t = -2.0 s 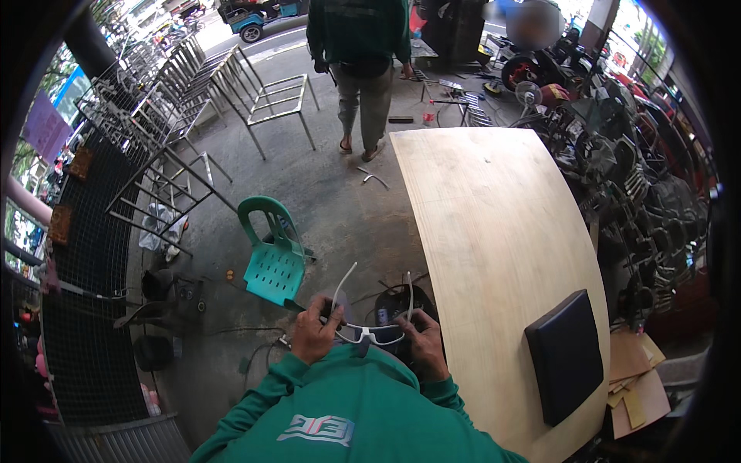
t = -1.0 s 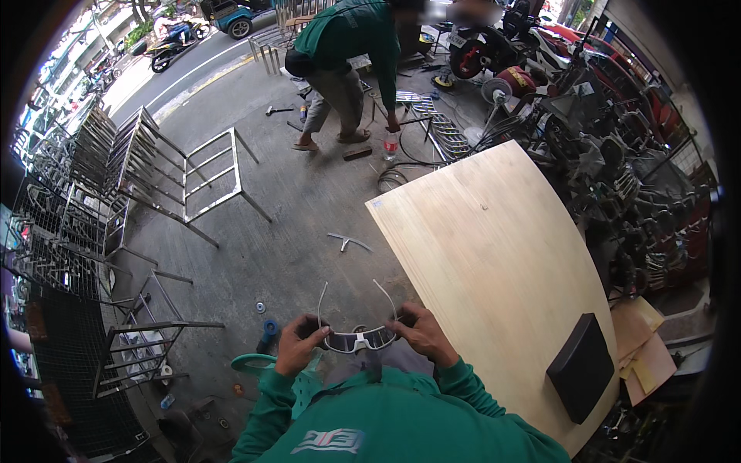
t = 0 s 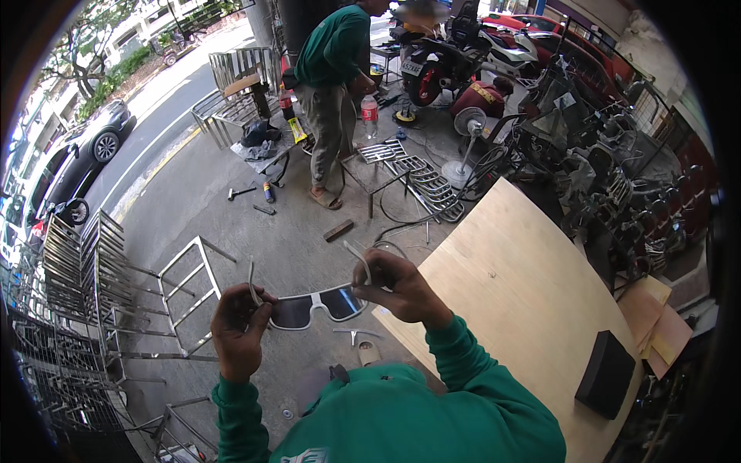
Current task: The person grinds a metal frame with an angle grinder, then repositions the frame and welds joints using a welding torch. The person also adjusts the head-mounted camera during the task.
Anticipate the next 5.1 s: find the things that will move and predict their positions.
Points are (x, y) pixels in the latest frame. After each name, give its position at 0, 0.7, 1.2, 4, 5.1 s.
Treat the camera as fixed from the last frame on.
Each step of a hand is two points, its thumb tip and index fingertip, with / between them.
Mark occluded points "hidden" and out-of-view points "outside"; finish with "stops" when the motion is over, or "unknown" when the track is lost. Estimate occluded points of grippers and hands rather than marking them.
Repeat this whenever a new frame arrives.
white-framed sunglasses: (316, 304) (136, 287) (105, 320) hidden hidden
left hand: (268, 309)/(258, 291) (89, 307)/(70, 273) (43, 282)/(34, 262) (55, 269)/(44, 246) (87, 327)/(84, 323)
right hand: (362, 297)/(363, 284) (155, 364)/(138, 351) (161, 389)/(149, 426) (52, 266)/(48, 230) (210, 283)/(221, 288)

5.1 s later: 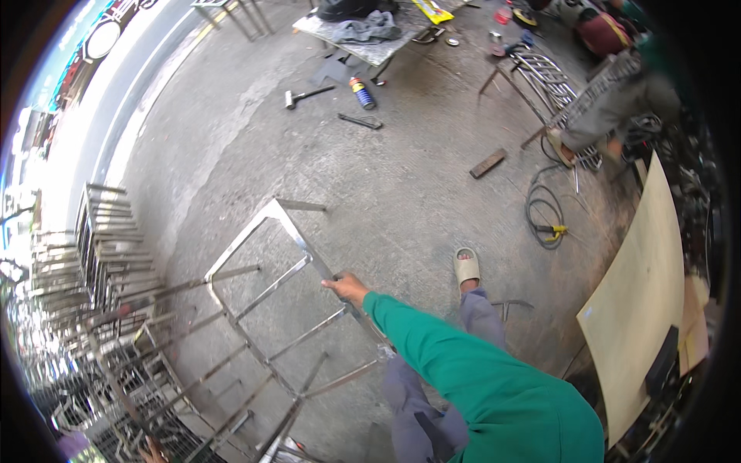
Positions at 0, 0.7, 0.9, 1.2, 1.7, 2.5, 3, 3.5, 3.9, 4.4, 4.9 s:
steel chair frame: (249, 338) (265, 305) (292, 266) (380, 153) (479, 68) (457, 65) (442, 65) (436, 71) (434, 70) (442, 66) (457, 63)
left hand: (146, 444)/(136, 434) (117, 362)/(113, 356) (90, 320)/(91, 315) (89, 124)/(93, 140) outside outside outside outside outside (491, 69)/(477, 63) (534, 91)/(524, 79)
right hand: (322, 283)/(337, 279) (356, 268)/(365, 268) (405, 239)/(409, 241) (495, 196)/(496, 204) (574, 158)/(572, 163) (562, 114)/(561, 119) (545, 91)/(550, 96) (542, 79)/(546, 85) (536, 76)/(539, 82) (530, 81)/(529, 88) (546, 162)/(545, 172)

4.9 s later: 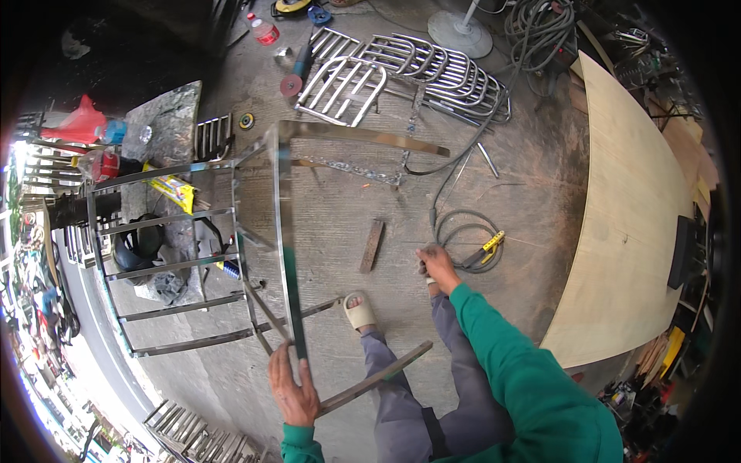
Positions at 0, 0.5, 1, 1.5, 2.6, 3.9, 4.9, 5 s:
welding ground clamp with cable: (404, 164) (411, 168) (431, 168) (489, 160) (349, 246) (282, 194) stops
left hand: (302, 363)/(286, 344) (382, 383)/(365, 369) (417, 399)/(406, 388) (416, 412)/(401, 400) (406, 423)/(389, 412) (407, 459)/(399, 460) (438, 241)/(431, 236) (424, 240)/(419, 233)
right hand: (416, 252)/(425, 250) (410, 182)/(415, 164) (432, 173)/(434, 169) (489, 174)/(487, 173) (372, 239)/(355, 234) (488, 438)/(499, 430) (470, 251)/(475, 253) (468, 250)/(474, 253)

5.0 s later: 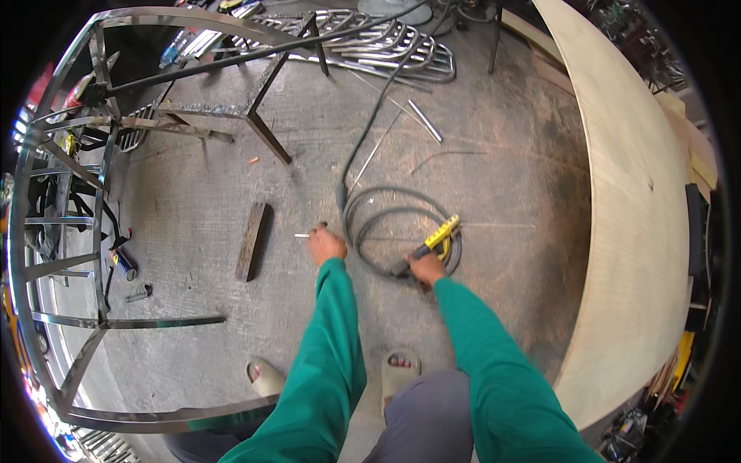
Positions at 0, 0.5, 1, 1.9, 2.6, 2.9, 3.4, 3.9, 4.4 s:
yellow electrode holder: (438, 237) (442, 227) (468, 153) (458, 159) (470, 102) (467, 85) (436, 19) (335, 131) (346, 219)
thin metal filler rod: (361, 237) (359, 238) (376, 239) (351, 256) (354, 314) (315, 316) (283, 388) outside outside
left hand: (332, 235)/(325, 226) (331, 242)/(324, 236) (325, 239)/(326, 236) (327, 269)/(325, 264) (352, 337)/(349, 341) (338, 368)/(334, 364) (314, 443)/(310, 424) outside outside
right hand: (406, 254)/(419, 263) (422, 237)/(417, 241) (448, 197)/(453, 199) (437, 200)/(442, 200) (464, 159)/(467, 164) (434, 122)/(429, 122) (416, 90)/(420, 85) (345, 201)/(347, 183) (334, 385)/(334, 316)

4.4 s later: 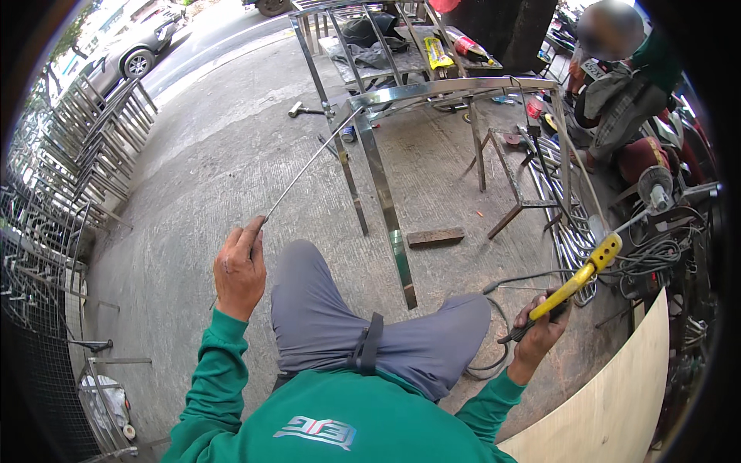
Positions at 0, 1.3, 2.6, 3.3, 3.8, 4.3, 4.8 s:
yellow electrode holder: (582, 275) (460, 249) (459, 248) (455, 246) (452, 245) (458, 248) (452, 249)
right hand: (543, 298)/(553, 288) (441, 291)/(456, 279) stops

